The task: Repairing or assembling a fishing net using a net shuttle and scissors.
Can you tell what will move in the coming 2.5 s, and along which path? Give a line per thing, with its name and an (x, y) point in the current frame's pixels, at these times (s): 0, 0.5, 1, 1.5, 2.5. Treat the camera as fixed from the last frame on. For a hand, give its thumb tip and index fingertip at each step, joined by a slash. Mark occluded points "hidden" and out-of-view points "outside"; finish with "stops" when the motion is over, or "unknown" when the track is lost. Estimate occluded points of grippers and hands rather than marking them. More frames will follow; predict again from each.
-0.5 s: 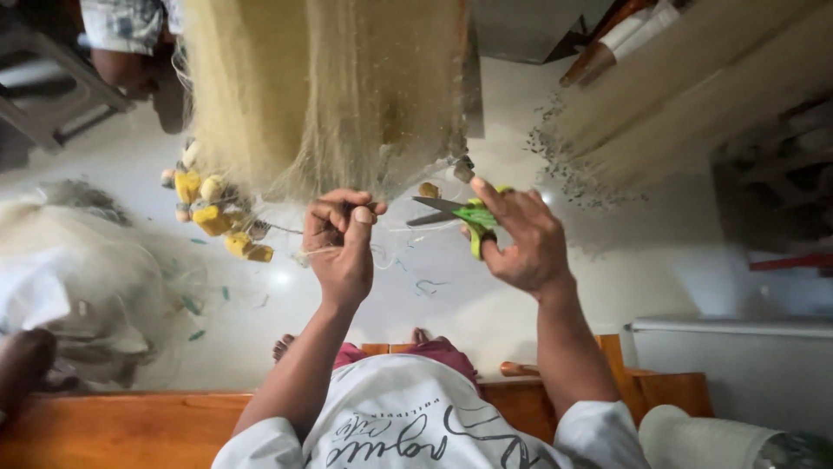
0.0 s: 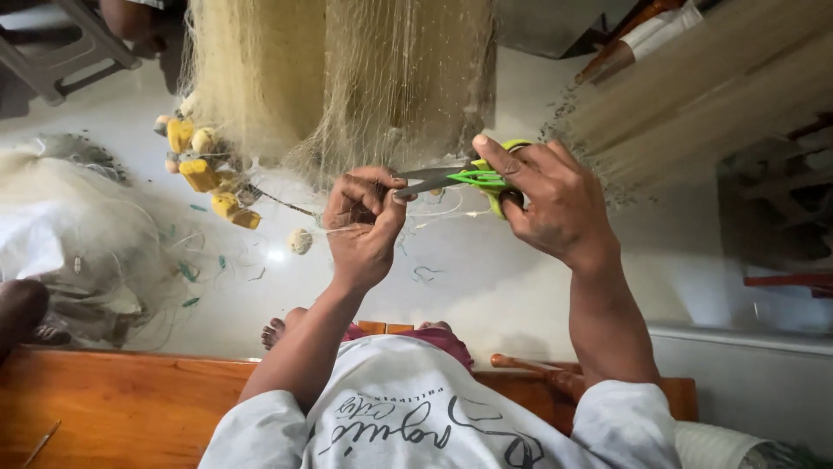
green-handled scissors: (469, 176) (466, 193) (467, 200) (467, 198) (321, 402)
green plastic net shuttle: (482, 179) (484, 195) (485, 205) (492, 215) (337, 390)
fishing net with yellow floats: (341, 98) (329, 131) (324, 143) (322, 145) (324, 133)
left hand: (398, 191)/(376, 212) (394, 222)/(369, 242) (396, 228)/(370, 244) (393, 226)/(368, 239) (410, 138)/(396, 138)
right hand: (506, 191)/(480, 142) (517, 199)/(482, 159) (515, 213)/(485, 171) (521, 206)/(485, 176) (361, 383)/(340, 382)

